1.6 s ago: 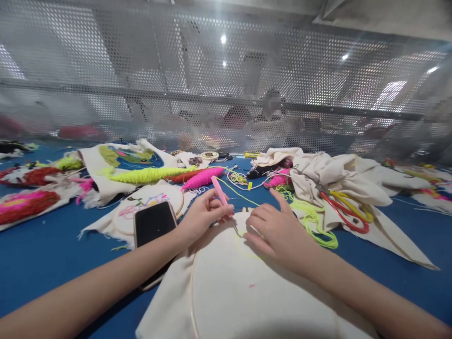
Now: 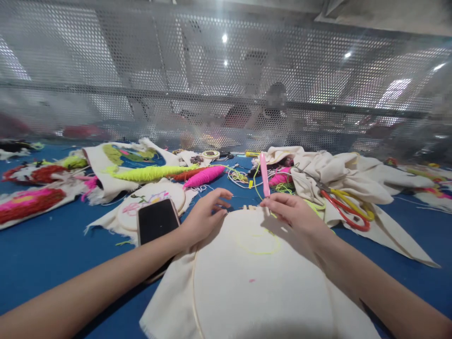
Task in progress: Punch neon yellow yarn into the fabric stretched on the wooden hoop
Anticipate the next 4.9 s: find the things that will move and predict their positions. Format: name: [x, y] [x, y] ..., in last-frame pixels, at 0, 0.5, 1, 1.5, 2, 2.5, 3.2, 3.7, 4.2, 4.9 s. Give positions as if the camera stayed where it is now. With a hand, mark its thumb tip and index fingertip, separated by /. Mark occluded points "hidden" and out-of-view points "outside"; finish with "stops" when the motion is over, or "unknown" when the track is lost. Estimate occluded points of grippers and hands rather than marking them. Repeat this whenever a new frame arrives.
pink punch needle: [266, 180] [271, 178] [269, 186] [279, 207] [282, 199] [284, 198] [276, 195] [338, 170] [338, 172] [313, 190]
wooden hoop with white fabric: [260, 272] [260, 272] [260, 272] [260, 272] [260, 272] [260, 272] [259, 269] [249, 206] [242, 198] [242, 197]
loose neon yellow yarn: [311, 206] [311, 206] [311, 206] [311, 206] [311, 206] [311, 206] [311, 206] [316, 215] [322, 224] [324, 223]
left hand: [228, 208]/[232, 197] [205, 201]/[223, 197] [237, 209]/[241, 211] [255, 221]/[256, 233] [253, 222]/[258, 233] [250, 219]/[249, 226] [234, 220]/[220, 220] [209, 172]/[200, 171] [198, 171]/[189, 170] [202, 177]/[196, 167]
right hand: [263, 201]/[262, 208] [266, 199]/[266, 208] [256, 214]/[259, 217] [248, 221]/[248, 219] [258, 208]/[257, 211] [263, 202]/[264, 208] [267, 192]/[269, 209] [340, 156]/[335, 178] [335, 160]/[333, 181] [297, 191]/[295, 212]

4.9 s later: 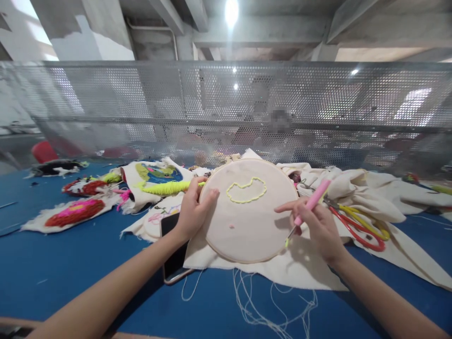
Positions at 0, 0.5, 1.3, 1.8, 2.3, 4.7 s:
pink punch needle: [311, 204] [262, 243] [264, 258] [270, 252] [264, 260] [353, 188]
right hand: [297, 205]/[297, 224] [254, 244]/[260, 264] [258, 250]/[263, 279] [261, 252]/[259, 277] [257, 254]/[257, 284] [351, 178]/[350, 196]

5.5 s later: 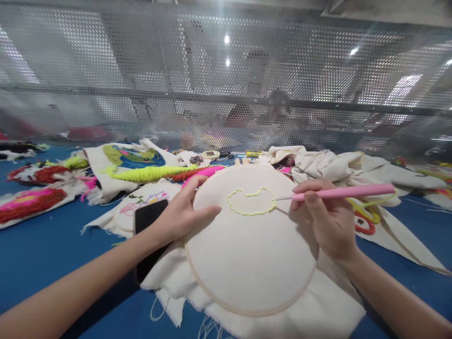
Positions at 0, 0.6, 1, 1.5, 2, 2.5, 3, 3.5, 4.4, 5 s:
pink punch needle: [339, 193] [361, 202] [356, 203] [340, 203] [355, 201] [330, 184] [316, 208] [306, 228] [276, 275] [281, 263]
loose neon yellow yarn: [374, 203] [434, 201] [391, 216] [382, 218] [395, 221] [330, 241] [364, 227] [348, 257] [328, 263] [331, 252]
left hand: [220, 206]/[216, 182] [221, 207]/[218, 173] stops
right hand: [305, 193]/[294, 195] [312, 204]/[304, 210] [314, 201]/[302, 196] [302, 202]/[293, 195] [312, 198]/[304, 187] [297, 183]/[288, 175] [271, 208]/[275, 213] [273, 231]/[271, 225] [256, 250]/[249, 248] [258, 244]/[250, 238]

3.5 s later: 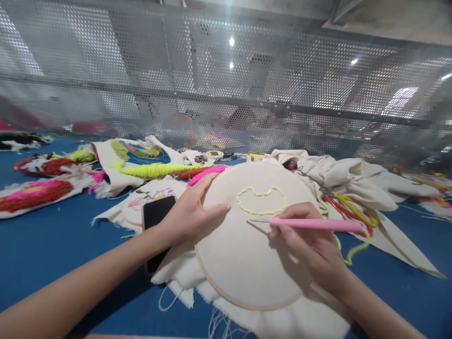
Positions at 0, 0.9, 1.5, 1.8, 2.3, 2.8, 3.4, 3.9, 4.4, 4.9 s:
pink punch needle: [314, 224] [285, 267] [290, 256] [290, 232] [284, 220] [278, 219] [279, 220] [268, 225] [298, 254] [297, 278]
wooden hoop with white fabric: [256, 235] [257, 236] [259, 235] [256, 236] [257, 251] [252, 252] [252, 254] [257, 246] [261, 239] [260, 240]
loose neon yellow yarn: [353, 250] [334, 256] [338, 245] [334, 241] [319, 221] [322, 225] [322, 224] [320, 224] [342, 251] [340, 251]
left hand: [230, 205]/[226, 174] [230, 205]/[227, 173] [231, 205]/[227, 172] [224, 201]/[226, 170] [223, 203]/[238, 179] [229, 221]/[236, 214] [227, 220]/[230, 224] unknown
right hand: [282, 227]/[280, 221] [265, 245]/[260, 242] [268, 239]/[261, 232] [265, 230]/[257, 219] [262, 220]/[255, 214] [259, 221]/[253, 215] [259, 223]/[252, 217] [253, 228]/[247, 221] [268, 239]/[260, 227] [268, 250]/[260, 240]

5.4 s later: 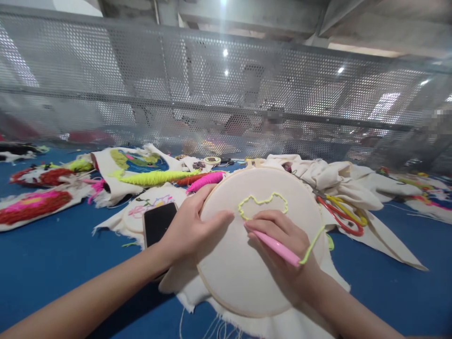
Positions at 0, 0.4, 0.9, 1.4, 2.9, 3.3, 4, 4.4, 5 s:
pink punch needle: [274, 245] [294, 268] [271, 260] [288, 276] [300, 260] [274, 269] [277, 265] [301, 231] [288, 222]
loose neon yellow yarn: [325, 237] [330, 247] [322, 239] [327, 243] [333, 244] [331, 246] [329, 247] [338, 239] [325, 221]
right hand: [256, 238]/[247, 229] [266, 255]/[259, 242] [255, 243]/[246, 235] [258, 259]/[251, 250] [277, 260]/[265, 250] [258, 257]/[251, 251] [262, 249]/[255, 247] [278, 241]/[269, 240] [274, 238]/[265, 232]

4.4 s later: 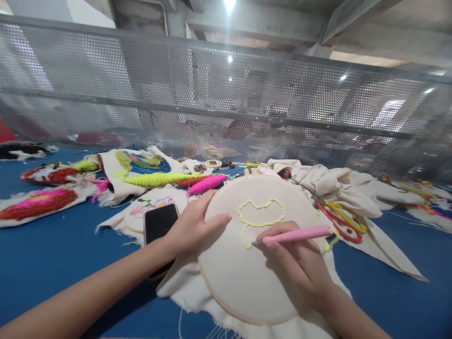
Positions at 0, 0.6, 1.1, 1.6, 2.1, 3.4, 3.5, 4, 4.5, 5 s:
pink punch needle: [295, 234] [283, 225] [292, 229] [285, 233] [274, 246] [295, 265] [289, 252] [288, 260] [295, 269] [294, 264]
loose neon yellow yarn: [330, 244] [319, 225] [325, 227] [323, 237] [317, 244] [332, 258] [327, 253] [328, 256] stops
right hand: [273, 244]/[264, 242] [269, 241]/[261, 235] [275, 240]/[265, 234] [267, 245]/[259, 237] [264, 249]/[255, 237] [266, 257]/[262, 250] [268, 253]/[262, 246] [264, 255]/[259, 248] [266, 262]/[262, 254] [267, 259]/[262, 252]

